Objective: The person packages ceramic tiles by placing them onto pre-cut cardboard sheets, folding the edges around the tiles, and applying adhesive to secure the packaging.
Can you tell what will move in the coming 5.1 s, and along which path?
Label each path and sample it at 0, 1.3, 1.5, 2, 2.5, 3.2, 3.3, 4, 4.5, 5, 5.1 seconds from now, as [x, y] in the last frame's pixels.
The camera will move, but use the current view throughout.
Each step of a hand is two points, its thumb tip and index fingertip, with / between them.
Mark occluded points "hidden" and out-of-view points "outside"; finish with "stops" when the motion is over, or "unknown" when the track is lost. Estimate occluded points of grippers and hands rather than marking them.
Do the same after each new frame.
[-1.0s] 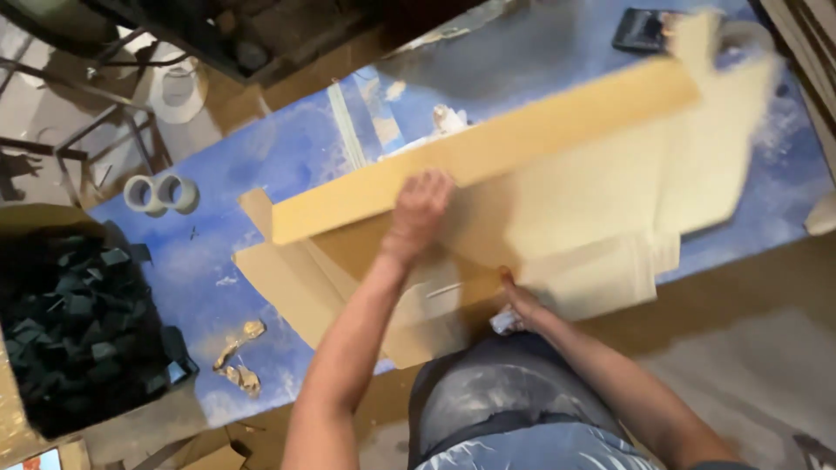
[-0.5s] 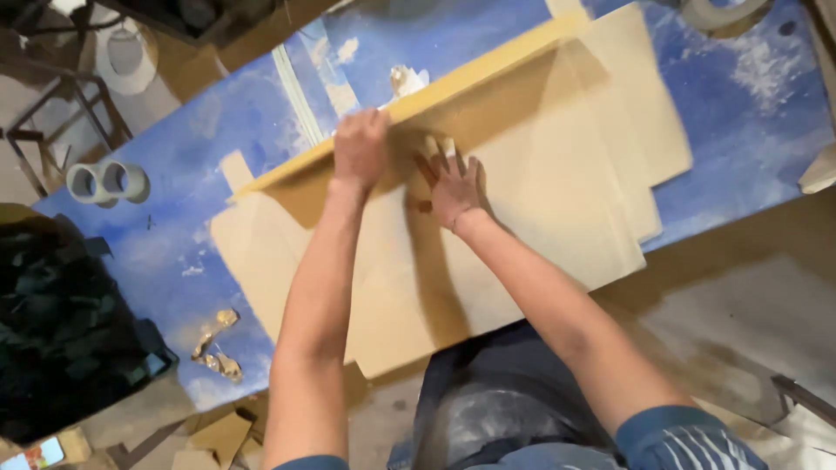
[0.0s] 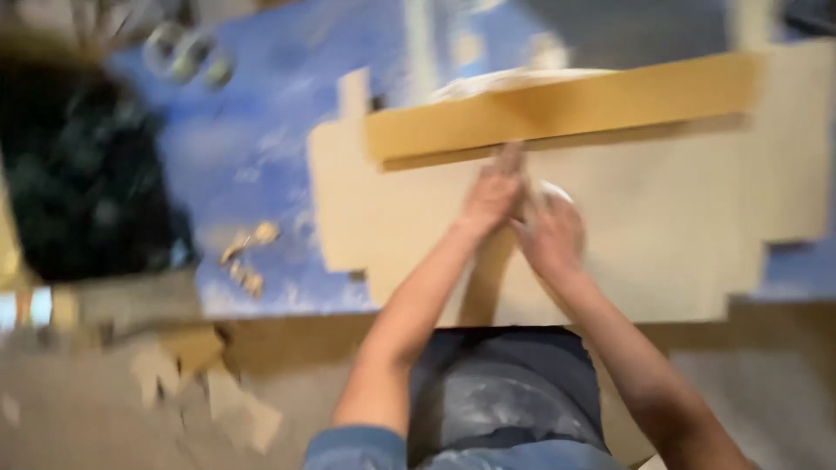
pre-cut cardboard sheet: [555, 196] [239, 252] stops
dark plastic corner protector: hidden hidden hidden [235, 205] [238, 204] [261, 216] [331, 255] [513, 324] [529, 325] [367, 259] [359, 262]
dark plastic corner protector: hidden hidden hidden hidden hidden [270, 218] [341, 259] [528, 329] [648, 290] [720, 235] [715, 245]
left hand: [511, 187]/[515, 173] [273, 210]/[271, 208] [259, 209]/[263, 213] [231, 215]/[230, 201] [241, 206]/[237, 210] [242, 217]/[247, 233] [311, 248]/[316, 264] [509, 316]/[513, 292] [521, 322]/[527, 304] [367, 263]/[360, 249] [359, 261]/[358, 251]
right hand: [514, 224]/[531, 187] [376, 342]/[379, 312] [372, 339]/[375, 308] [369, 335]/[375, 305] [391, 342]/[396, 314] [383, 328]/[388, 290] [363, 322]/[364, 277] [513, 342]/[517, 311] [629, 301]/[646, 285] [722, 241]/[721, 239] [722, 246]/[715, 243]

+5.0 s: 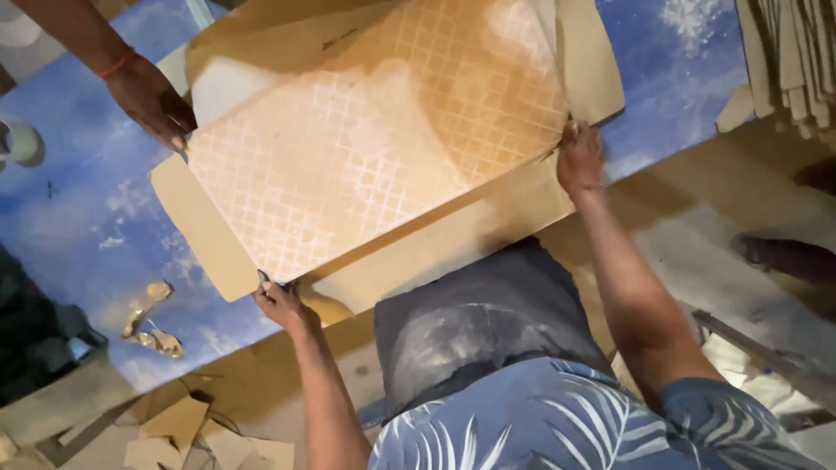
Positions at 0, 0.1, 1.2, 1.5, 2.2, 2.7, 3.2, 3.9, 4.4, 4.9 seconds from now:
pre-cut cardboard sheet: [392, 163] [392, 163] [392, 163] [438, 147] [446, 163] [440, 168] [358, 170] [354, 179] [366, 156] [330, 72]
dark plastic corner protector: [270, 281] [269, 286] [276, 260] [269, 263] [284, 275] hidden hidden hidden hidden hidden
left hand: [269, 285]/[261, 274] [266, 286]/[264, 277] [270, 261]/[242, 265] [287, 258]/[261, 262] [293, 269]/[279, 273] [295, 274]/[273, 250] [205, 327]/[237, 302] [320, 242]/[296, 281] [325, 231]/[299, 265] [313, 192]/[281, 187]
right hand: [572, 130]/[575, 128] [572, 135]/[570, 134] [579, 123]/[598, 107] [583, 126]/[597, 123] [567, 136]/[561, 98] [565, 152]/[560, 107] [547, 173]/[514, 147] [622, 76]/[632, 42] unknown

